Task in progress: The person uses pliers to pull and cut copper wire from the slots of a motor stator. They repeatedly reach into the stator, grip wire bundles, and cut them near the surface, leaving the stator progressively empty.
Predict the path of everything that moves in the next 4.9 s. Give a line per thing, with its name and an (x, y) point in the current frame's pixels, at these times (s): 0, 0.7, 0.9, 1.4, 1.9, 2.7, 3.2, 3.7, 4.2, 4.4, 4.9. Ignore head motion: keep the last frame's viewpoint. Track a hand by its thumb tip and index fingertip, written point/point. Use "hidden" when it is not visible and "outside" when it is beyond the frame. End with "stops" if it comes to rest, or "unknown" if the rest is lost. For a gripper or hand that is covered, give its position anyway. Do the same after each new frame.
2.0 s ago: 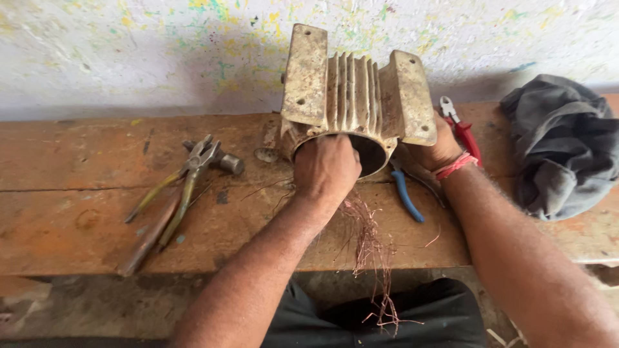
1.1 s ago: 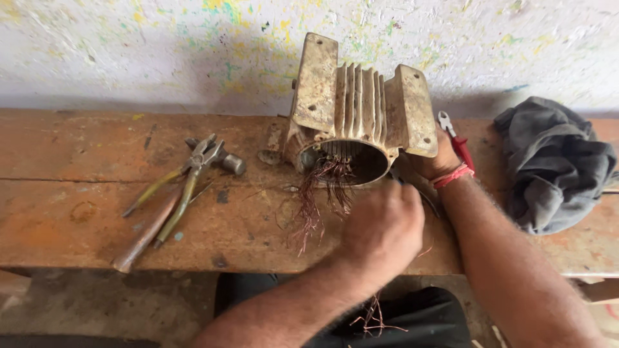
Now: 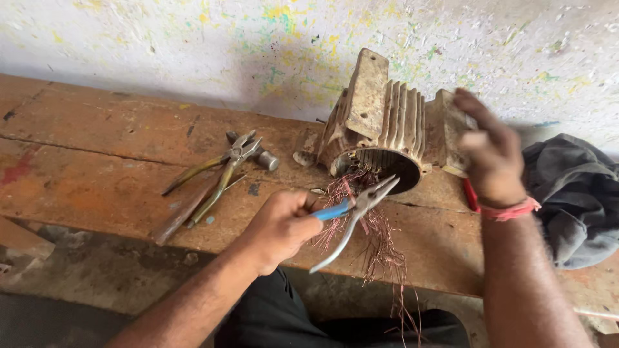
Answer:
blue-handled long-nose pliers: (356, 206) (303, 185) (263, 162) (343, 178) (355, 169) (356, 168) (356, 166) (357, 177) (350, 181) (350, 177) (323, 239)
bundle of copper wire: (369, 227) (369, 227) (369, 227) (369, 227) (391, 237) (395, 238) (392, 238) (390, 235) (378, 228) (379, 227) (358, 226)
left hand: (322, 224)/(322, 220) (258, 249)/(291, 223) (253, 247)/(267, 227) (323, 198)/(309, 188) (343, 192)/(322, 172) (319, 192)/(318, 159) (326, 194)/(323, 166) (351, 200)/(330, 173) (346, 203)/(328, 211) (349, 198)/(336, 207) (325, 270)/(295, 275)
right hand: (477, 130)/(458, 101) (360, 122)/(374, 71) (360, 128)/(372, 72) (356, 127)/(371, 71) (356, 123)/(369, 70) (352, 124)/(367, 68) (352, 124)/(366, 69) (353, 123)/(366, 68) (355, 126)/(369, 71) (353, 126)/(368, 71) (348, 120)/(371, 66)

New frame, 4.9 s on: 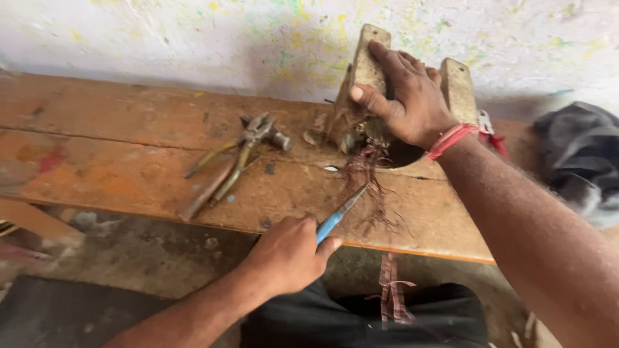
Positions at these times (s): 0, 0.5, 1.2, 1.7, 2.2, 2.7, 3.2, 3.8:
blue-handled long-nose pliers: (338, 215) (357, 245) (387, 3) (446, 25) (488, 124) (421, 170) (407, 161) (410, 166)
bundle of copper wire: (372, 191) (390, 194) stops
left hand: (341, 245)/(312, 251) (345, 271)/(328, 252) (391, 2)/outside (416, 54)/(415, 39) (413, 79)/(388, 61) (413, 82)/(392, 48) (415, 89)/(397, 51) (419, 90)/(398, 51)
right hand: (358, 97)/(378, 43) (361, 97)/(379, 42) (405, 60)/(384, 51) (438, 50)/(413, 63) (506, 140)/(481, 159) (435, 167)/(424, 185) (411, 180)/(417, 182) (420, 166)/(408, 184)

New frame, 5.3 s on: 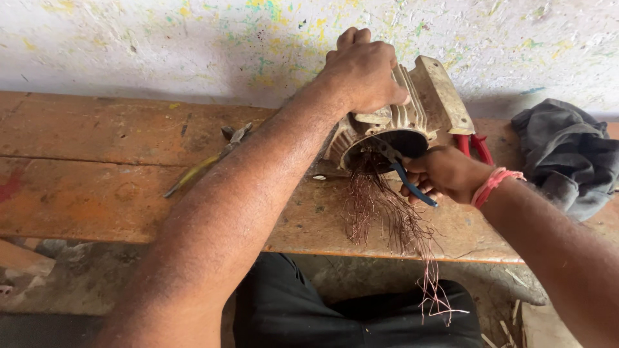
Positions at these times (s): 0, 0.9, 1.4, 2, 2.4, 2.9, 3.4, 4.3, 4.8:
blue-handled long-nose pliers: (399, 162) (499, 231) (535, 161) (419, 165) (442, 183) (485, 180) (418, 171) stops
thin pale insulation strip: hidden hidden hidden hidden (381, 153) hidden hidden hidden (515, 193)
left hand: (402, 103)/(387, 64) (382, 90)/(372, 55) (370, 84)/(372, 68) (377, 85)/(376, 66) (386, 81)/(382, 61) (381, 83)/(380, 67) (383, 81)/(380, 62) (381, 85)/(378, 70) (383, 83)/(382, 66)
right hand: (405, 160)/(404, 176) (492, 247)/(498, 240) (547, 165)/(543, 158) (438, 190)/(449, 196) (463, 202)/(470, 201) (494, 196)/(509, 208) (430, 186)/(444, 195) (421, 179)/(435, 192) (427, 189)/(444, 196)

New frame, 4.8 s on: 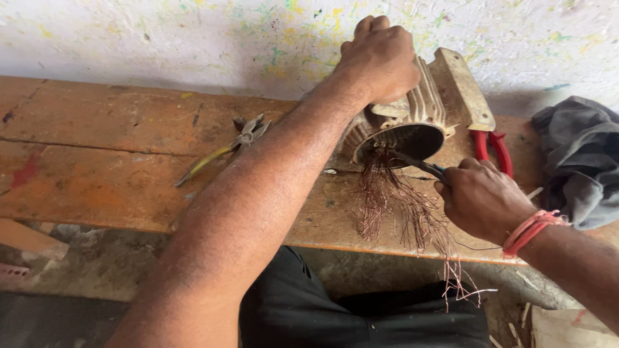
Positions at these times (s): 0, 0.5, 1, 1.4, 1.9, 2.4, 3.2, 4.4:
blue-handled long-nose pliers: (430, 169) (431, 170) (424, 173) (502, 198) (470, 182) (439, 166) (432, 166) (440, 161)
left hand: (398, 76)/(398, 58) (401, 73)/(398, 60) (397, 74)/(399, 60) (403, 72)/(397, 38) (401, 71)/(398, 44) (403, 71)/(400, 48) (411, 70)/(402, 29) (403, 70)/(401, 63)
right hand: (440, 187)/(457, 194) (439, 187)/(454, 192) (425, 182)/(436, 195) (491, 222)/(508, 232) (554, 237)/(562, 244) (454, 186)/(473, 198) (428, 175)/(449, 189) (455, 193)/(468, 187)

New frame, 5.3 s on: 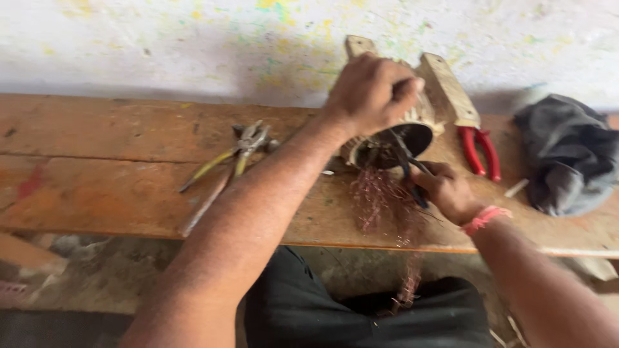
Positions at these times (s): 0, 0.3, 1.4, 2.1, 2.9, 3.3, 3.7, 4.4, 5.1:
blue-handled long-nose pliers: (407, 162) (453, 173) (434, 167) (422, 169) (573, 324) (497, 245) (421, 167) (415, 169) (444, 181)
right hand: (410, 164)/(407, 179) (460, 204)/(478, 204) (450, 182)/(461, 195) (429, 167)/(436, 193) (537, 273)/(549, 282) (524, 259)/(541, 271) (439, 183)/(456, 193) (429, 190)/(437, 186) (446, 193)/(460, 208)

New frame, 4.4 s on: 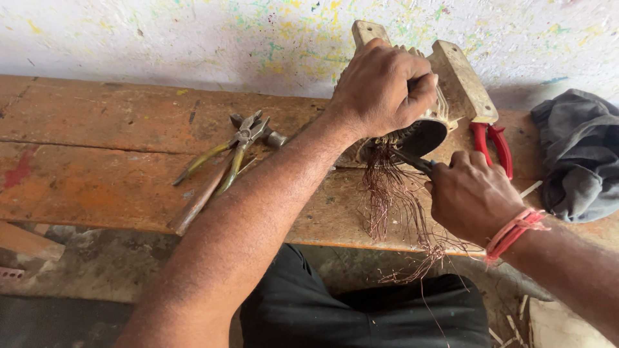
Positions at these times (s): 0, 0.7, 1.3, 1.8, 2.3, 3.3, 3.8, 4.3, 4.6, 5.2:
blue-handled long-nose pliers: (422, 165) (451, 178) (566, 295) (464, 162) (423, 161) (413, 167) (420, 168) (425, 169) (426, 171) (437, 162)
left hand: (431, 77)/(406, 100) (432, 83)/(413, 101) (433, 89)/(416, 100) (421, 94)/(409, 102) (420, 92)/(407, 105) (421, 93)/(408, 103) (423, 88)/(410, 101) (426, 90)/(411, 102) (423, 90)/(409, 104) (429, 91)/(413, 106)
right hand: (436, 188)/(444, 183) (453, 191)/(466, 206) (537, 287)/(540, 286) (471, 176)/(486, 185) (431, 180)/(452, 191) (434, 197)/(447, 205) (422, 181)/(434, 190) (440, 187)/(454, 176) (429, 185)/(445, 194) (449, 184)/(464, 169)

